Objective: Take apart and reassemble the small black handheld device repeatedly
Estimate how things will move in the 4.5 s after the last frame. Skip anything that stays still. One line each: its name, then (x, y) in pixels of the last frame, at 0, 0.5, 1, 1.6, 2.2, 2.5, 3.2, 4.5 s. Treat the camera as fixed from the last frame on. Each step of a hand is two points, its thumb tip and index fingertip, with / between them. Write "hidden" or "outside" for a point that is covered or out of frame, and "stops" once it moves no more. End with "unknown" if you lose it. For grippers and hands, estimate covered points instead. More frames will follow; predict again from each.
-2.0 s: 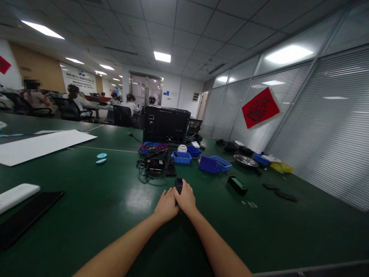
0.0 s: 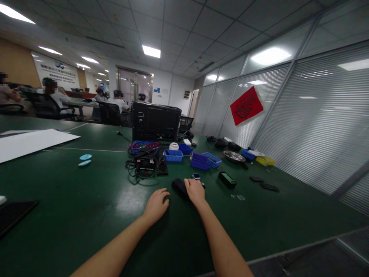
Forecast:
green circuit board with display: (198, 179) (198, 179) (197, 180) (201, 182) (198, 178) (199, 179) (191, 181) (181, 188)
left hand: (167, 200)/(170, 196) (166, 200)/(170, 192) (167, 203)/(171, 187) (168, 204)/(173, 188) (168, 204)/(173, 188) (171, 202)/(173, 190) (177, 195)/(172, 176) (176, 199)/(175, 187)
right hand: (185, 181)/(186, 183) (186, 184)/(187, 191) (197, 183)/(199, 179) (204, 178)/(205, 177) (201, 178)/(203, 178) (198, 182)/(201, 177) (192, 186)/(193, 180) (185, 195)/(182, 186)

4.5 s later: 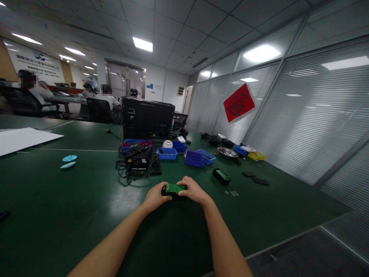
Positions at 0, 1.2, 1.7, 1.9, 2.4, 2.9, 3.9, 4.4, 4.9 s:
black handheld device casing: (174, 193) (185, 182) (176, 183) (169, 183) (166, 190) (153, 187) (94, 190) (59, 187) (57, 190)
green circuit board with display: (175, 189) (186, 178) (174, 185) hidden hidden hidden hidden hidden hidden
left hand: (169, 199)/(169, 186) (165, 192)/(165, 182) (163, 189)/(163, 181) (158, 186)/(159, 179) (152, 183)/(153, 180) (157, 194)/(152, 183) (95, 195)/(88, 185) (63, 188)/(52, 182) (37, 184)/(42, 185)
right hand: (179, 195)/(176, 186) (185, 182)/(190, 182) (178, 190)/(180, 181) (171, 187)/(171, 185) (176, 182)/(174, 176) (161, 191)/(157, 188) (164, 191)/(162, 191) (164, 189)/(163, 190) (177, 176)/(180, 187)

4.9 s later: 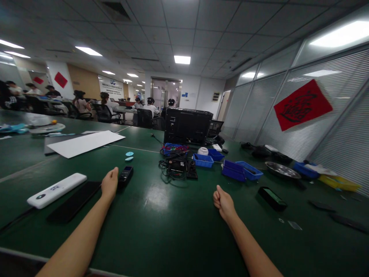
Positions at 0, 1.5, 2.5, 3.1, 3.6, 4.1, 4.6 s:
black handheld device casing: (125, 176) (158, 185) (187, 195) (201, 195) (205, 193) (225, 191) (234, 195)
left hand: (117, 169)/(117, 171) (161, 192)/(158, 179) (192, 206)/(186, 187) (196, 212)/(199, 201) (194, 210)/(200, 207) stops
right hand: (217, 185)/(219, 197) (209, 188)/(212, 200) (208, 189)/(210, 201) (200, 194)/(202, 189) (205, 198)/(209, 192) (224, 192)/(230, 193) (233, 190)/(240, 193)

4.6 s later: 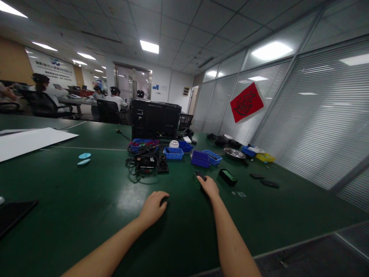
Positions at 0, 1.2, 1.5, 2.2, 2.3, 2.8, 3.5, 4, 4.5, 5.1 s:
black handheld device casing: (200, 180) (199, 170) (185, 184) (182, 183) (182, 182) (180, 188) (181, 192) stops
green circuit board with display: (198, 182) (202, 180) (204, 180) (204, 180) (204, 180) (204, 180) (201, 177) (200, 179) (196, 178) (191, 172)
left hand: (164, 203)/(170, 197) (165, 202)/(170, 196) (179, 198)/(172, 178) (173, 191)/(175, 182) (175, 191)/(174, 180) (175, 194)/(171, 176) (176, 194)/(175, 181) stops
right hand: (199, 176)/(205, 178) (205, 169)/(201, 170) (189, 178)/(187, 180) (184, 187)/(184, 178) (187, 183)/(184, 181) (186, 180)/(186, 187) (200, 181)/(203, 176) (203, 175)/(204, 177) (197, 182)/(199, 176) (194, 177)/(194, 171)

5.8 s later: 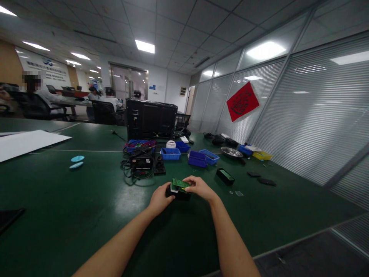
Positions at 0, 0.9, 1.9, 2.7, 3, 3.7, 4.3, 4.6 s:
black handheld device casing: (179, 194) (179, 193) (178, 191) (190, 181) (185, 181) (184, 183) (175, 185) (175, 187)
green circuit board with display: (180, 185) (180, 187) (178, 188) (190, 178) (185, 180) (181, 184) hidden hidden
right hand: (186, 190)/(183, 182) (185, 192)/(182, 184) (183, 194)/(180, 185) (193, 180)/(195, 181) (187, 183)/(190, 180) (187, 186)/(189, 182) (176, 192)/(179, 182) (179, 181)/(180, 183)

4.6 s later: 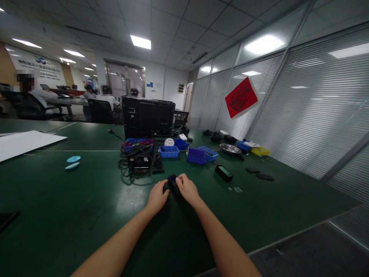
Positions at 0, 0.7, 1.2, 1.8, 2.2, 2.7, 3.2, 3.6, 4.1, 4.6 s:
black handheld device casing: (174, 185) (168, 185) (165, 185) (148, 192) (126, 195) (114, 191) (100, 187) (100, 186) (96, 185) (66, 189)
left hand: (167, 190)/(168, 181) (170, 191)/(167, 178) (167, 191)/(161, 178) (151, 196)/(144, 184) (130, 198)/(122, 186) (118, 193)/(108, 184) (104, 188)/(94, 181) (104, 188)/(94, 180) (101, 187)/(90, 181) (74, 189)/(64, 190)
right hand: (177, 179)/(178, 181) (174, 179)/(174, 184) (186, 175)/(185, 180) (186, 177)/(185, 183) (187, 178)/(186, 183) (189, 176)/(188, 181) stops

